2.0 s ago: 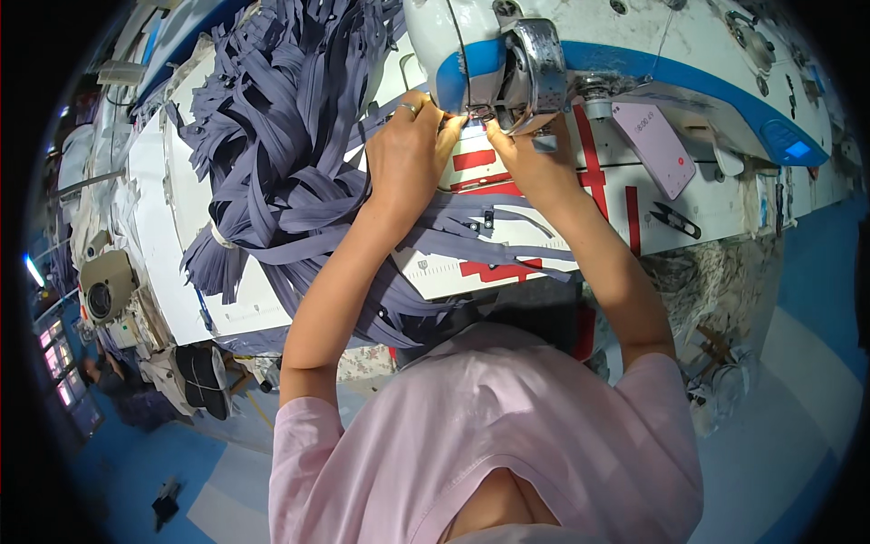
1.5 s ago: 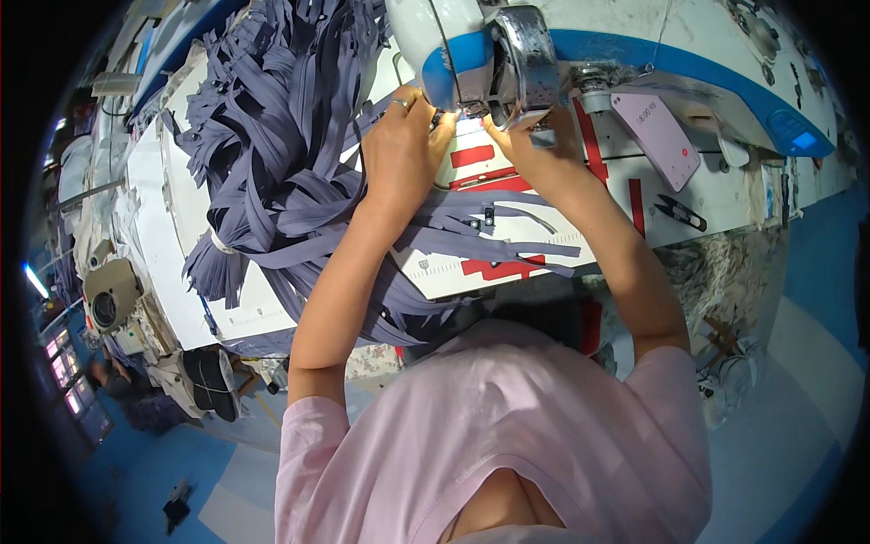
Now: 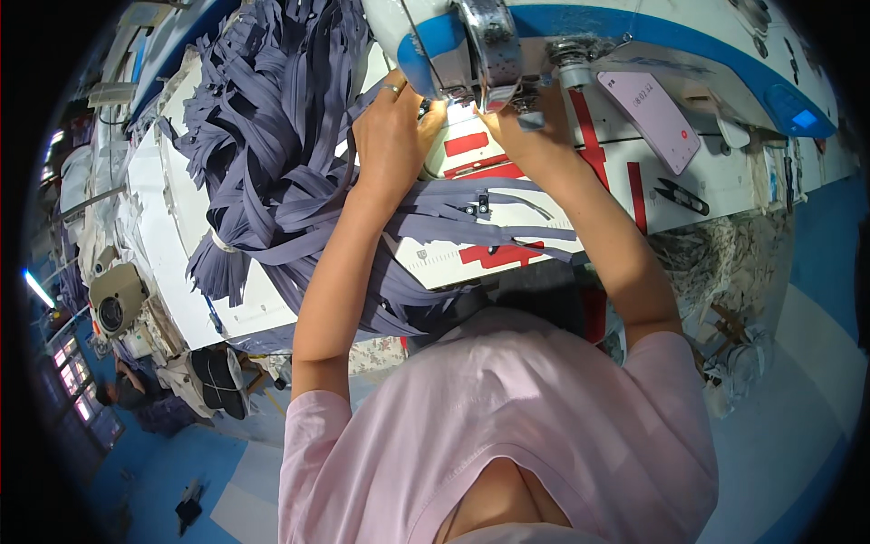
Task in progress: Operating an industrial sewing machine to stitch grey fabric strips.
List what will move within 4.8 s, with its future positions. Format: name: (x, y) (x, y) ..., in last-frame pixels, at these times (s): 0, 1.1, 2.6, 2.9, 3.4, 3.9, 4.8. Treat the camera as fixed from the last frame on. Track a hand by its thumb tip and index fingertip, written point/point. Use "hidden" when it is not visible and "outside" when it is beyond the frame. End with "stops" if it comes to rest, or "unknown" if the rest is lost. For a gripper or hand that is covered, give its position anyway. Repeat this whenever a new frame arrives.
grey zipper strip: (459, 107) (391, 104) hidden hidden hidden hidden hidden
grey zipper strip: (459, 188) (507, 183) (464, 111) (468, 109) (460, 108) stops
left hand: (438, 108)/(422, 96) (488, 203)/(482, 182) (444, 120)/(440, 111) (450, 112)/(444, 107) (444, 111)/(430, 111) (439, 108)/(423, 108) (440, 110)/(424, 104)
right hand: (476, 100)/(484, 88) (542, 196)/(537, 178) (495, 121)/(498, 103) (480, 111)/(497, 83) (468, 111)/(485, 90) (463, 112)/(487, 85) (477, 112)/(484, 83)

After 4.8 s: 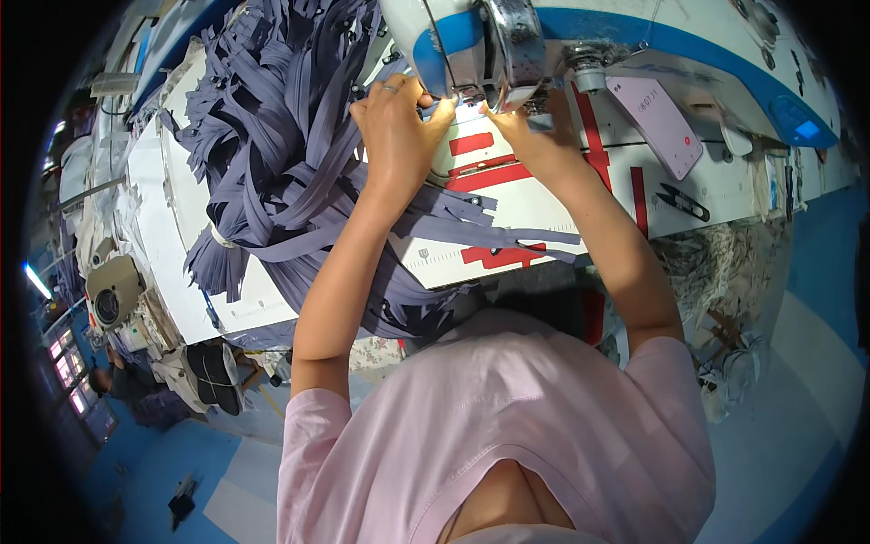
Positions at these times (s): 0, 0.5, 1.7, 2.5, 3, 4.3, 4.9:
grey zipper strip: (465, 110) (467, 109) (428, 101) (396, 110) hidden hidden hidden
grey zipper strip: (450, 197) (450, 197) (450, 197) (452, 189) (457, 134) (471, 121) (468, 112)
left hand: (445, 110)/(429, 103) (446, 107)/(426, 105) (413, 94)/(406, 87) (426, 188)/(439, 165) (441, 136)/(429, 126) (460, 128)/(454, 118) (451, 107)/(430, 105)
right hand: (481, 112)/(489, 83) (482, 109)/(483, 86) (501, 121)/(502, 98) (483, 184)/(487, 179) (487, 156)/(482, 136) (491, 126)/(500, 120) (484, 107)/(481, 75)

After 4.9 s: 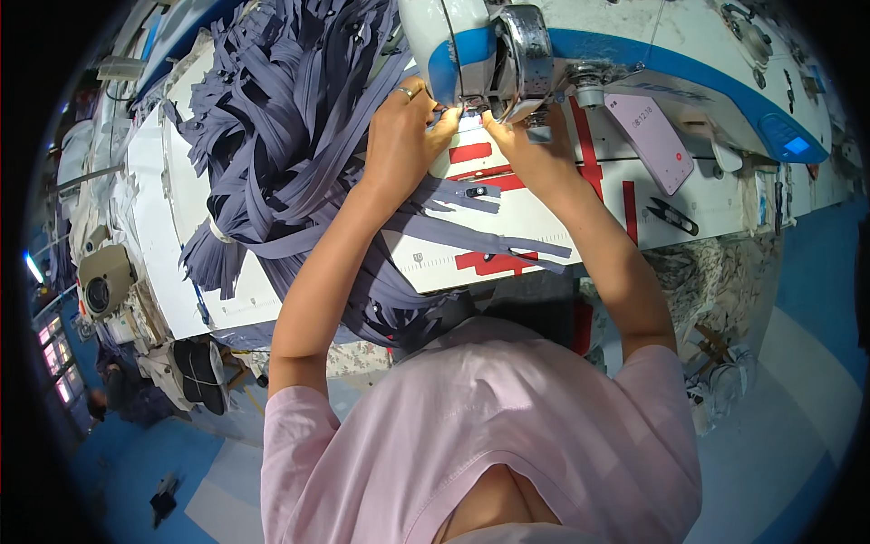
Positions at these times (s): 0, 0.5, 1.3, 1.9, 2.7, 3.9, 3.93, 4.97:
grey zipper strip: (469, 121) (471, 121) (466, 116) (466, 120) (361, 32) hidden hidden hidden
grey zipper strip: (454, 192) (454, 192) (454, 192) (454, 192) (453, 194) (485, 157) (485, 156) (465, 121)
left hand: (451, 116)/(431, 112) (451, 119)/(440, 111) (450, 115)/(434, 110) (451, 120)/(439, 108) (390, 75)/(375, 55) (467, 160)/(460, 155) (466, 156)/(460, 151) (445, 116)/(428, 111)
right hand: (484, 117)/(483, 86) (497, 118)/(485, 89) (486, 114)/(485, 91) (489, 116)/(486, 94) (496, 200)/(499, 183) (494, 167)/(498, 158) (494, 163)/(498, 153) (485, 118)/(498, 92)

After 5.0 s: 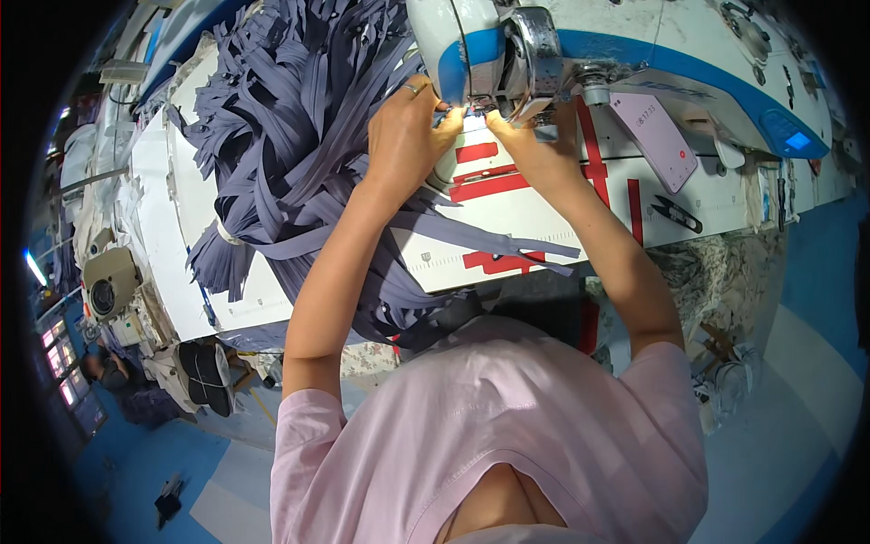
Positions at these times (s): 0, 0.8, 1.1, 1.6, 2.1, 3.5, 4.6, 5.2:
grey zipper strip: (427, 200) (427, 200) (427, 200) (427, 200) (427, 200) (478, 128) (473, 118) (475, 118)
left hand: (453, 116)/(435, 111) (455, 114)/(443, 104) (453, 115)/(441, 106) (452, 113)/(439, 102) (451, 119)/(440, 109) (463, 138)/(455, 125) (456, 120)/(438, 119) (455, 123)/(440, 114)
right hand: (492, 118)/(504, 92) (489, 116)/(504, 87) (485, 115)/(499, 85) (487, 119)/(495, 92) (510, 116)/(512, 85) (493, 150)/(490, 134) (496, 126)/(505, 104) (496, 122)/(493, 97)

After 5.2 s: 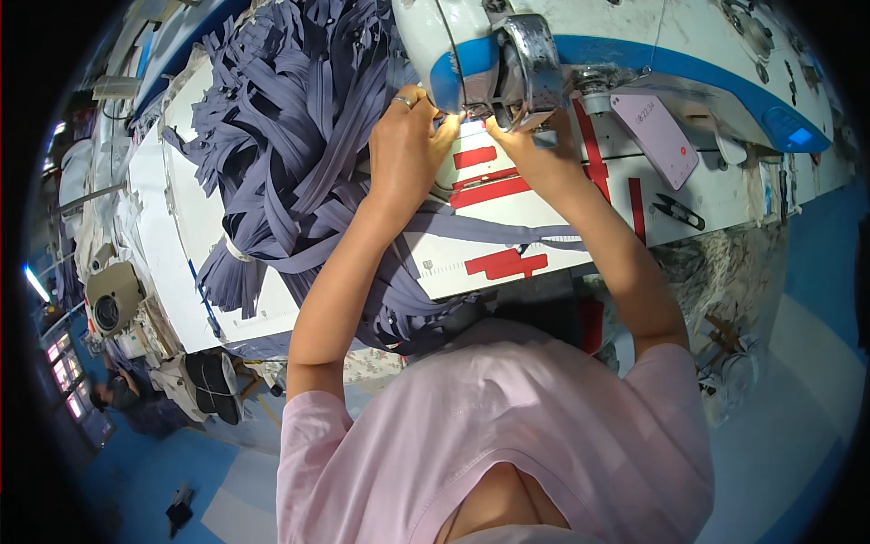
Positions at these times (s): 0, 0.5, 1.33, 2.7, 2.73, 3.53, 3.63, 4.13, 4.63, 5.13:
grey zipper strip: (472, 121) (478, 121) (474, 123) (402, 109) stops
grey zipper strip: hidden hidden hidden (406, 198) (408, 196) (443, 160) (457, 157) (470, 163) (463, 147) (469, 141)
left hand: (451, 127)/(435, 119) (451, 127)/(435, 118) (450, 126)/(438, 111) (384, 169)/(387, 149) (383, 176)/(387, 156) (405, 178)/(403, 153) (431, 170)/(431, 149) (468, 174)/(465, 151) (458, 157)/(447, 144) (454, 146)/(447, 130)
right hand: (493, 124)/(489, 99) (489, 118)/(501, 92) (487, 118)/(492, 101) (431, 221)/(434, 202) (430, 218)/(433, 202) (502, 166)/(500, 161) (503, 165)/(497, 157) (486, 160)/(487, 149) (466, 153)/(477, 151) (478, 136)/(492, 140)

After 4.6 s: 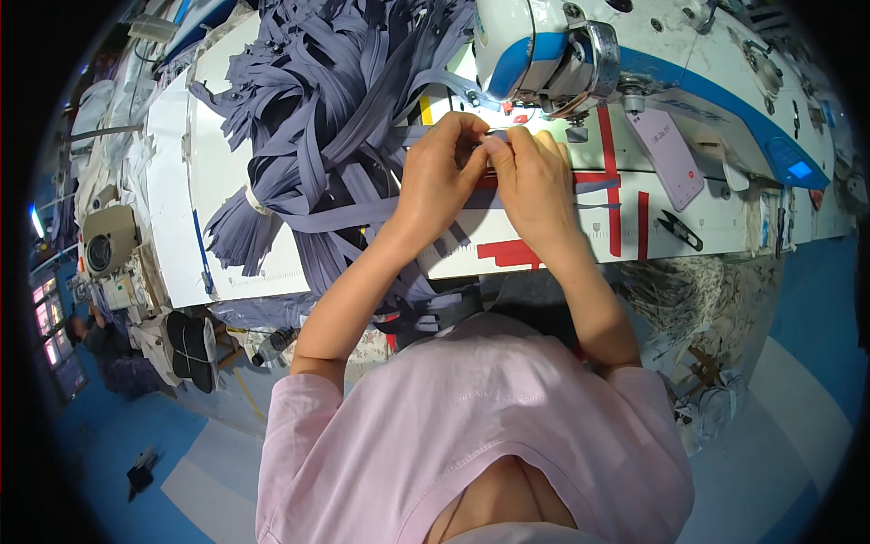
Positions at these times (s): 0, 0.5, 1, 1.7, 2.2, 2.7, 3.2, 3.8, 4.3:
grey zipper strip: (493, 137) (500, 133) (508, 125) (504, 121) (502, 117) (502, 120) (497, 120) (497, 118) (491, 122)
left hand: (488, 146)/(479, 132) (485, 135)/(481, 119) (489, 131)/(490, 119) (491, 118)/(476, 108) (486, 112)/(464, 104) (486, 112)/(465, 104) (481, 111)/(478, 95) (475, 110)/(476, 93) (475, 116)/(466, 105)
right hand: (496, 143)/(505, 143) (509, 130)/(521, 136) (523, 135)/(537, 123) (524, 135)/(527, 125) (523, 124)/(530, 116) (526, 123)/(535, 111) (515, 121)/(511, 93) (525, 121)/(516, 96) (515, 118)/(522, 89)

